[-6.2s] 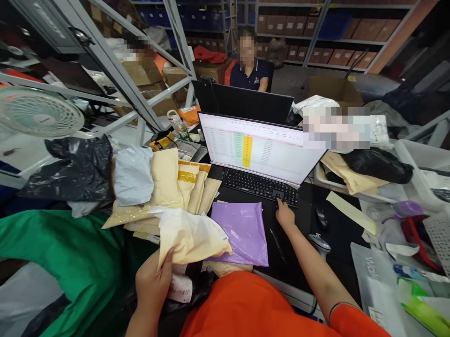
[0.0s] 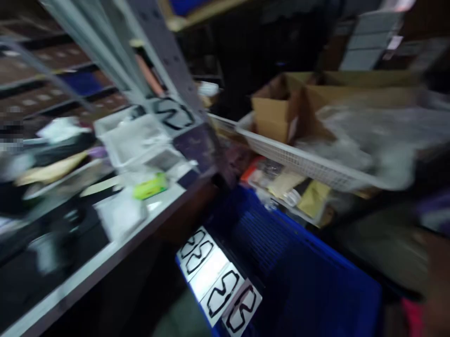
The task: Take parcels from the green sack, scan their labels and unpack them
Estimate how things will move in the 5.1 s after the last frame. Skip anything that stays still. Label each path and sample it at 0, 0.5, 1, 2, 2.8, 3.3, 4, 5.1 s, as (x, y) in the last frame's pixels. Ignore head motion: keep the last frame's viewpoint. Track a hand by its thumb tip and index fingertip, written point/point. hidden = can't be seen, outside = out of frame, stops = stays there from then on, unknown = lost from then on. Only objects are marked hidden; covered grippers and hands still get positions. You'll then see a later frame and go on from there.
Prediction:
gray barcode scanner: (46, 255) (46, 255) (46, 255) outside outside (52, 252) hidden hidden
black computer mouse: (72, 222) (72, 222) (72, 222) (72, 222) (72, 222) (72, 222) (57, 229) (66, 225)

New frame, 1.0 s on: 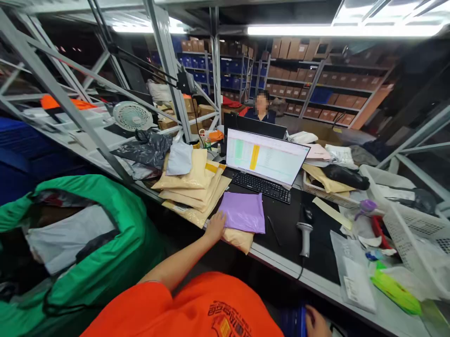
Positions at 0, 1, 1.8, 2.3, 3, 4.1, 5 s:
purple plastic mailer: (243, 212) (241, 217) (242, 216) (241, 214) (234, 215) (231, 212) (243, 206)
gray barcode scanner: (305, 236) (297, 225) (284, 219) (314, 239) hidden hidden (309, 233)
slim black utility knife: (274, 231) (274, 231) (274, 231) (274, 231) (274, 231) (274, 231) (281, 219)
black computer mouse: (308, 213) (308, 213) (308, 213) (308, 213) (303, 210) (305, 211) (303, 205)
left hand: (223, 227)/(227, 216) (224, 209)/(224, 213) (225, 208)/(223, 212) (224, 208)/(221, 213) (221, 205)/(218, 210) (212, 198)/(210, 205) (225, 189)/(227, 193)

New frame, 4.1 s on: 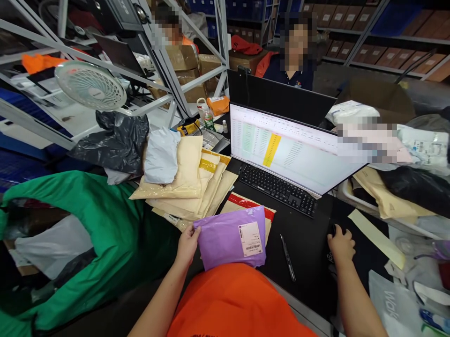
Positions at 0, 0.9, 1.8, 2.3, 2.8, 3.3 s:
purple plastic mailer: (231, 239) (246, 237) (249, 241) (250, 237) (249, 241) (252, 245)
slim black utility knife: (288, 257) (300, 254) (290, 237) (302, 257) (295, 271) (295, 271)
left hand: (203, 225)/(203, 226) (222, 215)/(225, 218) (221, 230)/(225, 229) (238, 218)/(233, 213) (243, 226)/(235, 229) (241, 222)/(239, 222)
right hand: (332, 232)/(335, 226) (301, 259)/(303, 253) (304, 251)/(300, 236) (306, 262)/(309, 253) (249, 237)/(250, 230) (240, 249)/(244, 250)

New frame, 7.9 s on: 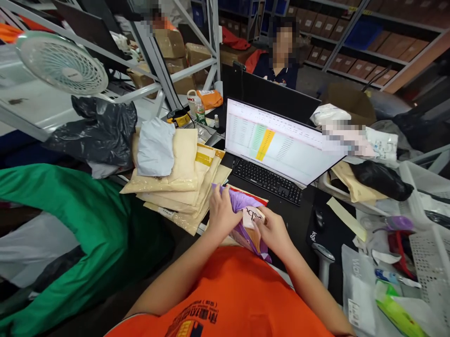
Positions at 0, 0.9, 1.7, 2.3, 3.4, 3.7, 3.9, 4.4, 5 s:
purple plastic mailer: (243, 217) (234, 229) (233, 225) (217, 231) stops
glossy beige beauty product packet: (253, 225) (253, 231) (290, 220) hidden (247, 220) (259, 218) (261, 219) (277, 224) (289, 234)
yellow envelope with white label: hidden hidden (261, 205) (236, 212) (239, 215) (240, 215) (239, 216) (247, 218) (253, 222)
left hand: (240, 211)/(232, 190) (225, 200)/(232, 196) (221, 202)/(219, 197) (253, 229)/(248, 215) (233, 203)/(227, 211) (228, 204)/(227, 199) (222, 205)/(217, 196) (226, 195)/(229, 193) (228, 188)/(225, 187)
right hand: (258, 219)/(251, 208) (265, 230)/(256, 216) (280, 230)/(280, 222) (262, 232)/(260, 227) (272, 213)/(272, 215) (257, 220)/(258, 217) (257, 224)/(255, 221) (276, 231)/(270, 227) (292, 243)/(289, 217)

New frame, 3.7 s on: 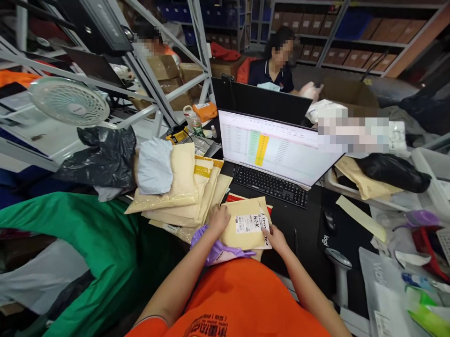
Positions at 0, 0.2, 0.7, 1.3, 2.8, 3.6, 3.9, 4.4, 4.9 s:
gray barcode scanner: (340, 269) (340, 269) (340, 269) (340, 269) (340, 269) (340, 266) (307, 251) (308, 252) (322, 257)
glossy beige beauty product packet: (264, 226) (266, 226) (281, 232) (294, 242) (253, 228) (259, 227) (258, 224) (257, 225) (263, 223)
yellow envelope with white label: (244, 225) (243, 226) (248, 229) (254, 233) (223, 235) (221, 225) stops
left hand: (231, 214)/(229, 209) (226, 216)/(220, 206) (226, 206)/(230, 203) (227, 198)/(225, 198) (244, 208)/(246, 211) (250, 233)/(247, 224) (250, 231)/(245, 224) (248, 231)/(244, 225) (246, 232)/(246, 223)
right hand: (262, 229)/(264, 225) (261, 233)/(260, 229) (280, 240)/(274, 236) (297, 253)/(292, 224) (270, 257)/(259, 255) (330, 265)/(333, 267) (299, 257)/(298, 256) (306, 252)/(307, 253) unknown

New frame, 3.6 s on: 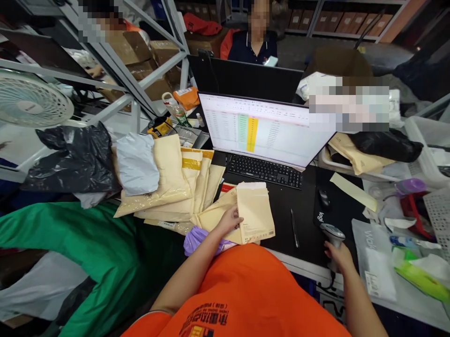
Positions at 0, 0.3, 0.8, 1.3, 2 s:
purple plastic mailer: (200, 243) (200, 243) (200, 243) (200, 243) (210, 243)
gray barcode scanner: (333, 240) (302, 231) (304, 231) (317, 233) (338, 238)
glossy beige beauty product packet: (255, 213) (254, 210) (253, 211) (258, 209) (269, 205)
yellow envelope with white label: (218, 215) (218, 215) (218, 215) (218, 215) (226, 221)
left hand: (246, 220)/(243, 211) (246, 218)/(241, 212) (244, 218)/(240, 212) (241, 220)/(241, 210) (212, 250)/(221, 229)
right hand: (324, 239)/(327, 240) (295, 236)/(294, 235) (301, 230)/(302, 231) unknown

